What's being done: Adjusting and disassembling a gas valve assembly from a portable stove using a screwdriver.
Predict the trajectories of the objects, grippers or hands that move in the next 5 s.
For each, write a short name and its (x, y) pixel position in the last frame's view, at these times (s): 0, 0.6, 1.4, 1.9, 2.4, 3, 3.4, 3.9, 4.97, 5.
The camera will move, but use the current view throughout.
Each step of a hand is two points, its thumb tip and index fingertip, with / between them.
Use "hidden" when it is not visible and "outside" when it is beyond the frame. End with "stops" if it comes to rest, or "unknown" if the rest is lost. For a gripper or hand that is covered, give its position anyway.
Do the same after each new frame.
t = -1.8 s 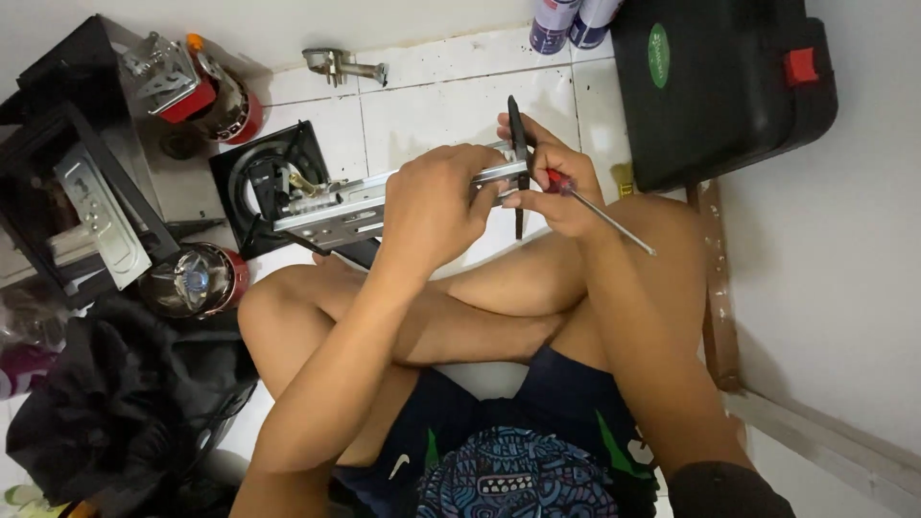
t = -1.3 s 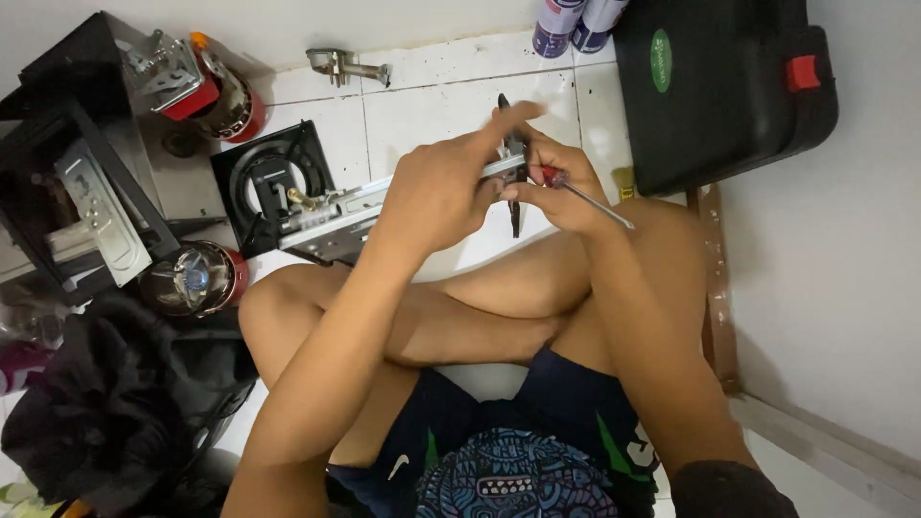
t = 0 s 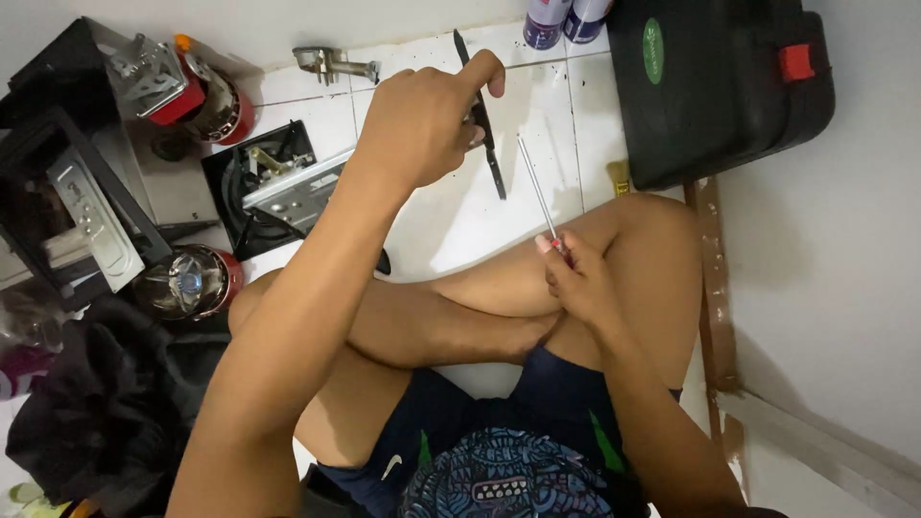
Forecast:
metal stove valve assembly with black end plate: (360, 180) (387, 182) (366, 127) (375, 136) (380, 150) (373, 154) (373, 152) (369, 163) (319, 162) (316, 162)
red-handled screwdriver: (548, 219) (547, 219) (532, 222) (533, 226) (529, 226) (528, 225) (524, 222) (525, 219) (491, 175) (487, 173)
left hand: (468, 128)/(484, 87) (498, 122)/(527, 79) (508, 119)/(544, 44) (496, 130)/(514, 28) (492, 128)/(502, 29) (491, 129)/(497, 28) (492, 126)/(498, 29) (475, 115)/(490, 18) (421, 92)/(396, 0) (420, 90)/outside
right hand: (543, 246)/(540, 255) (550, 243)/(551, 266) (539, 251)/(522, 264) (542, 260)/(523, 267) (537, 252)/(519, 264) (536, 252)/(519, 265) (532, 247)/(518, 259) (534, 247)/(520, 257) (503, 196)/(489, 213) (502, 194)/(488, 212)

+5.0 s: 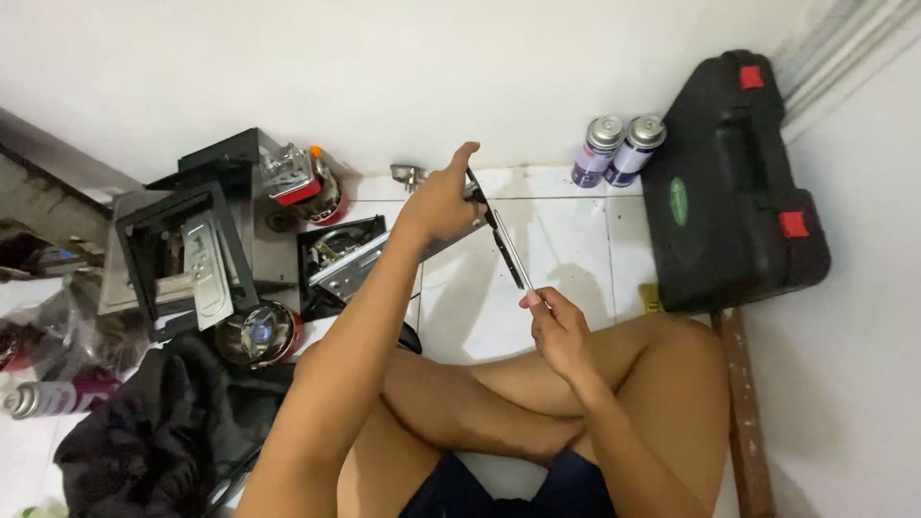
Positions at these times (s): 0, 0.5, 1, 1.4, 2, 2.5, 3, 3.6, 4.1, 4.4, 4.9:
metal stove valve assembly with black end plate: (391, 249) (395, 249) (393, 248) (393, 247) (401, 243) (418, 254) (421, 253) stops
red-handled screwdriver: (525, 278) (521, 276) (520, 277) (522, 275) (530, 272) (554, 283) (551, 295) (552, 295) (551, 298) (548, 302) (549, 306)
left hand: (482, 208)/(473, 148) (482, 201)/(471, 143) (481, 202)/(471, 143) (481, 202)/(473, 142) (483, 199)/(480, 143) (502, 213)/(508, 162) (504, 217)/(513, 169) (505, 217)/(514, 172) (511, 219)/(519, 177) (509, 221)/(521, 178) (505, 227)/(522, 182)
right hand: (536, 296)/(522, 310) (530, 293)/(517, 307) (529, 294)/(517, 306) (532, 293)/(518, 305) (539, 288)/(533, 300) (562, 299)/(565, 303) (547, 313)/(564, 305) (566, 305)/(555, 313) (547, 314)/(562, 320) (568, 308)/(568, 304) (552, 331)/(560, 325)

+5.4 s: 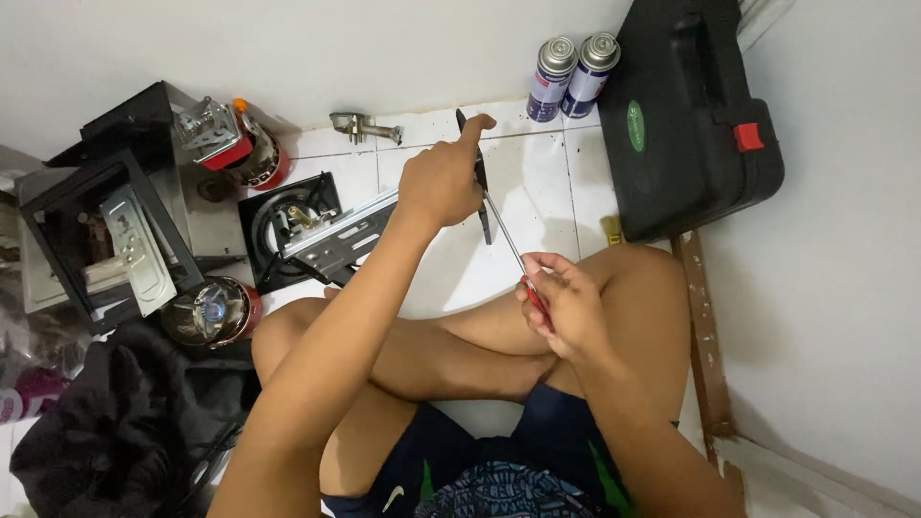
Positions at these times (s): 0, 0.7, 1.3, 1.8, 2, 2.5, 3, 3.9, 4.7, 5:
metal stove valve assembly with black end plate: (383, 223) (384, 224) (383, 224) (384, 223) (384, 223) (389, 225) (391, 228) (394, 238) stops
red-handled screwdriver: (520, 262) (522, 261) (531, 261) (524, 263) (524, 263) (536, 258) (538, 263) (533, 265) (557, 247) (538, 196)
left hand: (467, 183)/(482, 126) (469, 182)/(480, 126) (468, 186)/(479, 126) (476, 185)/(486, 130) (481, 188)/(486, 131) (485, 189)/(492, 136) (482, 189)/(495, 147) (486, 191)/(493, 146) (485, 197)/(489, 152) (489, 203)/(499, 158)
right hand: (533, 262)/(526, 259) (526, 274)/(531, 268) (534, 289)/(543, 276) (533, 278)/(527, 275) (536, 280)/(528, 276) (541, 286)/(541, 275) (542, 292)/(541, 278) (540, 293)/(537, 279) (542, 274)/(543, 266) (518, 229)/(527, 223)

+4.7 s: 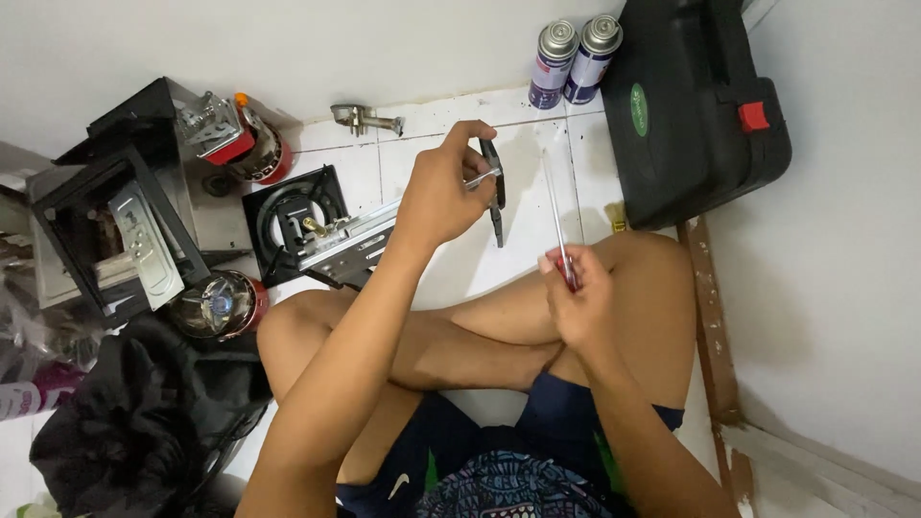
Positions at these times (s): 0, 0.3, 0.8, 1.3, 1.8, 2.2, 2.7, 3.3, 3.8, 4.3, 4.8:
red-handled screwdriver: (560, 235) (540, 183) (545, 177) (545, 219) (538, 265) (540, 265) (539, 263) (538, 262) (539, 254) stops
left hand: (485, 185)/(489, 139) (489, 192)/(499, 145) (486, 194)/(500, 143) (489, 193)/(499, 145) (490, 191)/(502, 139) (486, 201)/(508, 168) (489, 197)/(505, 168) (488, 195)/(504, 165) (484, 184)/(499, 153) stops
right hand: (545, 263)/(546, 254) (519, 217)/(529, 212) (520, 215)/(532, 207) (544, 239)/(531, 243) (544, 295)/(542, 278) (545, 295)/(543, 279) (543, 295)/(540, 281) (540, 291)/(537, 279) (543, 279)/(537, 273) stops

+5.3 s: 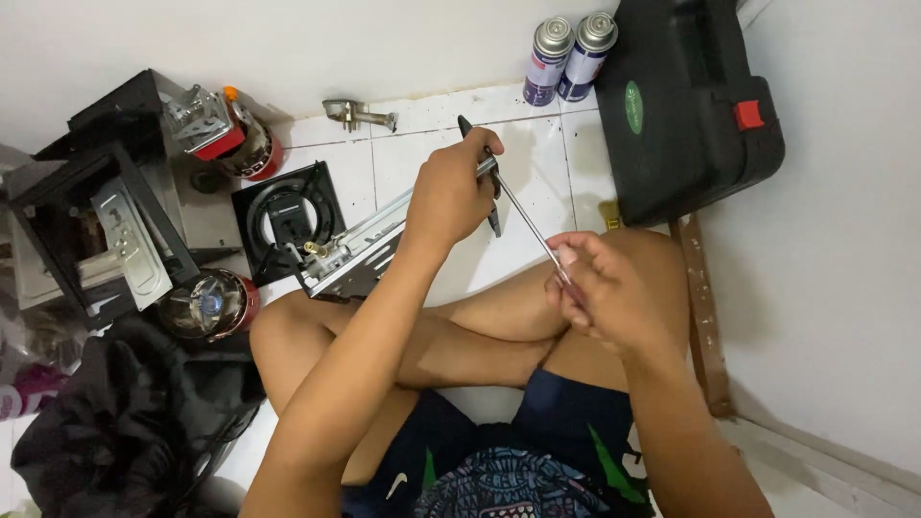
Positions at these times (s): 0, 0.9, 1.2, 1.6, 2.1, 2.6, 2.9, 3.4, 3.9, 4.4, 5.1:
left hand: (478, 182)/(494, 154) (484, 181)/(502, 152) (491, 176)/(503, 151) (488, 176)/(505, 145) (485, 173)/(497, 125) (480, 172)/(496, 126) (485, 173)/(494, 125) (491, 173)/(488, 122) (489, 168)/(487, 117) (487, 168)/(485, 122) (484, 173)/(486, 135)
right hand: (567, 251)/(552, 239) (567, 256)/(557, 242) (563, 273)/(577, 257) (559, 273)/(573, 262) (553, 264)/(569, 259) (564, 251)/(554, 250) (556, 260)/(566, 256) (544, 267)/(551, 261) (559, 249)/(566, 249) (545, 270)/(559, 261) (557, 253)/(563, 241)

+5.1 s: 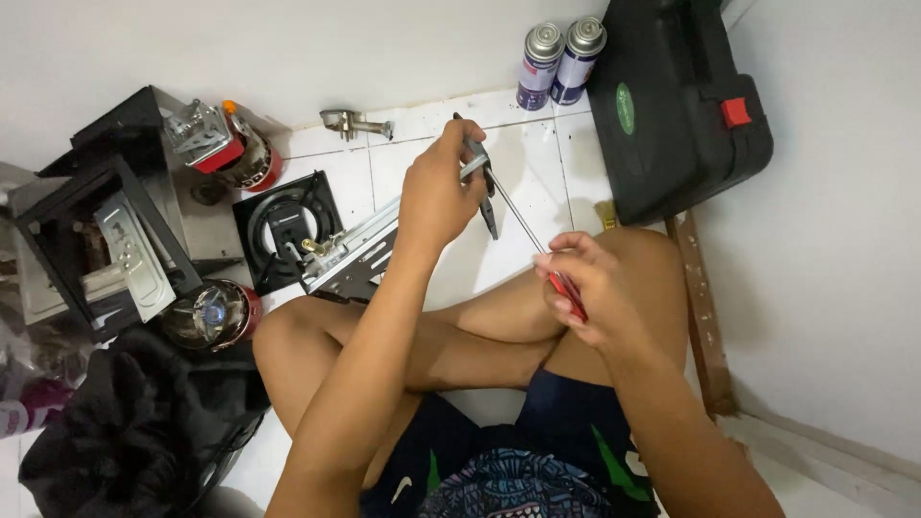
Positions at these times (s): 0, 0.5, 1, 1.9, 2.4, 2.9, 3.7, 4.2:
left hand: (475, 177)/(477, 140) (473, 177)/(479, 132) (476, 174)/(480, 133) (468, 173)/(476, 124) (467, 173)/(475, 126) (467, 175)/(473, 121) (467, 168)/(473, 126) (471, 174)/(477, 128)
right hand: (549, 254)/(555, 242) (539, 254)/(555, 252) (550, 243)/(531, 264) (559, 243)/(563, 251) (534, 266)/(560, 258) (548, 244)/(544, 240) (551, 255)/(569, 244) (563, 240)/(564, 241)

